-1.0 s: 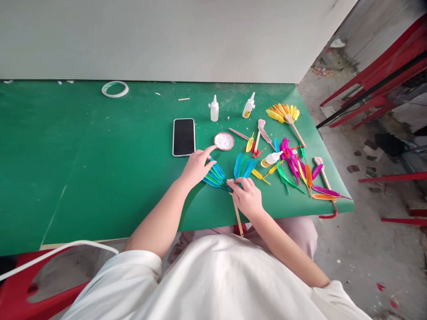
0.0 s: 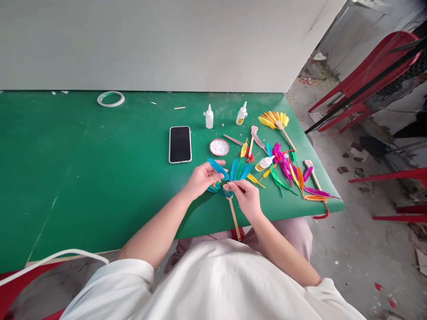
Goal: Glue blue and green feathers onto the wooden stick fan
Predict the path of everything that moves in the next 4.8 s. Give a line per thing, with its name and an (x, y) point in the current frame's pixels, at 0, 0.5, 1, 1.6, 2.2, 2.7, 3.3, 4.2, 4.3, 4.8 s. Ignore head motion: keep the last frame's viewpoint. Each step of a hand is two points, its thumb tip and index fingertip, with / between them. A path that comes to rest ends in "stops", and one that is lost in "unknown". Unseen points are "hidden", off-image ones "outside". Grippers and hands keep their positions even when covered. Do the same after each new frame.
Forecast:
white glue bottle with yellow label: (264, 164) (264, 162) (259, 162) (255, 164) (255, 164) (245, 170) (244, 171) (226, 143) (230, 141) (235, 133)
single blue feather: (218, 167) (210, 162) (216, 190) (217, 195) (218, 193) (217, 194) hidden hidden hidden hidden
left hand: (225, 174)/(225, 163) (222, 168)/(221, 166) (222, 184)/(231, 180) (223, 187)/(232, 182) (224, 184)/(231, 181) (225, 182)/(229, 178) (222, 179)/(225, 176) (217, 185)/(221, 180) stops
right hand: (230, 184)/(226, 188) (260, 165)/(267, 161) (256, 164)/(259, 158) (257, 150)/(257, 154) (259, 150)/(252, 155) (250, 155)/(242, 161) (247, 160)/(239, 164) (239, 119)/(218, 132) (244, 114)/(221, 128) (237, 122)/(223, 119)

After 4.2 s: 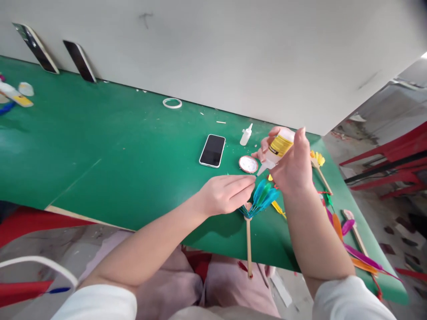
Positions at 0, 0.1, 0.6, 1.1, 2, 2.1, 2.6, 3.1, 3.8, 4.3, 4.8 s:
white glue bottle with yellow label: (278, 148) (282, 147) (291, 141) (291, 152) (289, 158) (292, 158) (291, 159) (294, 158) (295, 159) (306, 155) (314, 154)
left hand: (250, 193)/(255, 189) (250, 194)/(255, 189) (250, 195)/(253, 191) (251, 203)/(256, 200) (253, 207)/(257, 206) (253, 206)/(257, 205) (253, 209)/(259, 207) (255, 212)/(258, 210) (254, 214)/(258, 211) stops
right hand: (306, 124)/(273, 136) (310, 122)/(277, 133) (298, 130)/(281, 126) (292, 138)/(282, 145) (285, 144)/(277, 159) (292, 144)/(279, 159) (298, 141)/(280, 161) (306, 141)/(280, 160) (306, 140)/(286, 163) (336, 133)/(293, 157) (358, 132)/(306, 156)

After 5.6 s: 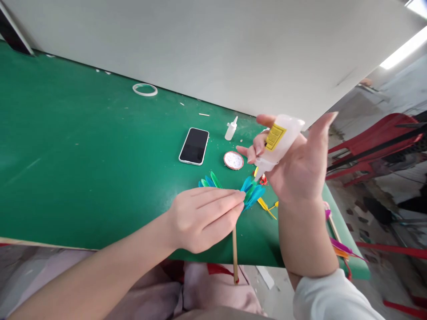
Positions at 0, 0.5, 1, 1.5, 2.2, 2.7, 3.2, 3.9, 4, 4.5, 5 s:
white glue bottle with yellow label: (278, 141) (294, 141) (296, 153) (296, 153) (297, 152) (299, 156) (297, 162) (296, 165) (299, 162) (291, 153) (289, 172)
left hand: (237, 212)/(242, 210) (239, 217)/(244, 215) (237, 221)/(244, 218) (237, 222)/(246, 219) (239, 222)/(247, 220) (238, 222)/(244, 219) (236, 220)/(245, 218) (237, 220)/(244, 218) (236, 219)/(243, 219) (235, 214)/(249, 217) (236, 198)/(246, 197)
right hand: (344, 103)/(260, 124) (349, 109)/(280, 108) (332, 117)/(285, 155) (329, 120)/(288, 152) (329, 118)/(288, 152) (329, 122)/(299, 155) (318, 131)/(288, 164) (324, 128)/(284, 168) (322, 130)/(284, 164) (298, 128)/(283, 152) (303, 161)/(290, 167)

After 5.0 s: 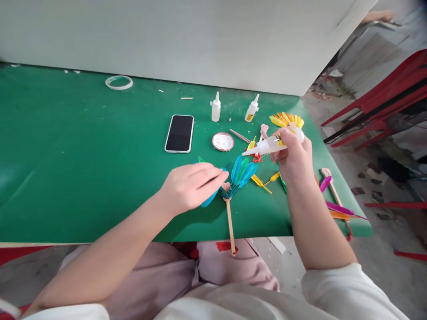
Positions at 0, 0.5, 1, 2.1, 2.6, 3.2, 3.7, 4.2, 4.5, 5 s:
white glue bottle with yellow label: (275, 143) (272, 167) (270, 163) (286, 144) (272, 162) stops
single blue feather: (209, 198) hidden hidden (206, 160) (211, 156) (215, 166) (216, 168) (217, 170) (215, 168) (214, 168)
left hand: (217, 180)/(227, 177) (225, 198)/(235, 196) (224, 200)/(236, 199) (218, 161)/(216, 157) (215, 156)/(213, 130) (217, 165)/(217, 137) (218, 168)/(220, 141) (216, 160)/(218, 138) (211, 152)/(209, 135) (213, 161)/(215, 141)
right hand: (286, 128)/(275, 138) (270, 150)/(274, 162) (270, 144)/(274, 157) (284, 147)/(282, 136) (264, 168)/(272, 155) (255, 189)/(255, 181) (236, 197)/(230, 189) (237, 196)/(227, 193) stops

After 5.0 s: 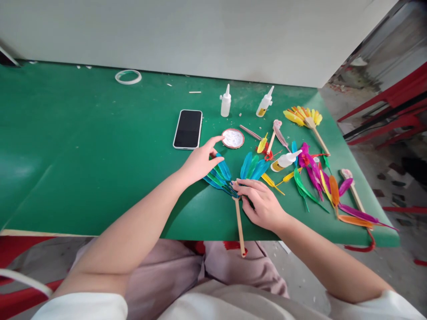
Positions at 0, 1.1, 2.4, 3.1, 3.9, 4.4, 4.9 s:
left hand: (222, 158)/(224, 138) (217, 161)/(220, 143) (215, 156)/(214, 141) (217, 161)/(217, 142) (223, 156)/(223, 141) (220, 158)/(223, 136) (221, 158)/(220, 130)
right hand: (246, 198)/(235, 194) (245, 200)/(234, 198) (245, 199)/(234, 197) (242, 200)/(233, 199) (248, 191)/(236, 184) (244, 197)/(233, 194) (245, 195)/(234, 193)

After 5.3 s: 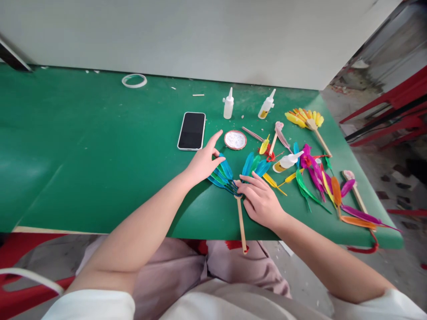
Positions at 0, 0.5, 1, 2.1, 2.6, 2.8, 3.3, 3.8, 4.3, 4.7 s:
left hand: (224, 159)/(222, 131) (223, 159)/(222, 131) (221, 157)/(221, 131) (223, 158)/(224, 134) (221, 154)/(223, 134) (215, 146)/(217, 131) (219, 161)/(221, 140) (221, 161)/(222, 142) (221, 161)/(223, 143) (231, 184)/(233, 179)
right hand: (248, 196)/(236, 195) (244, 196)/(237, 198) (247, 196)/(238, 199) (243, 197)/(237, 198) (244, 197)/(236, 199) (245, 197)/(237, 199) (245, 197)/(237, 198) (248, 195)/(239, 194) (247, 197)/(237, 187) (256, 191)/(246, 183)

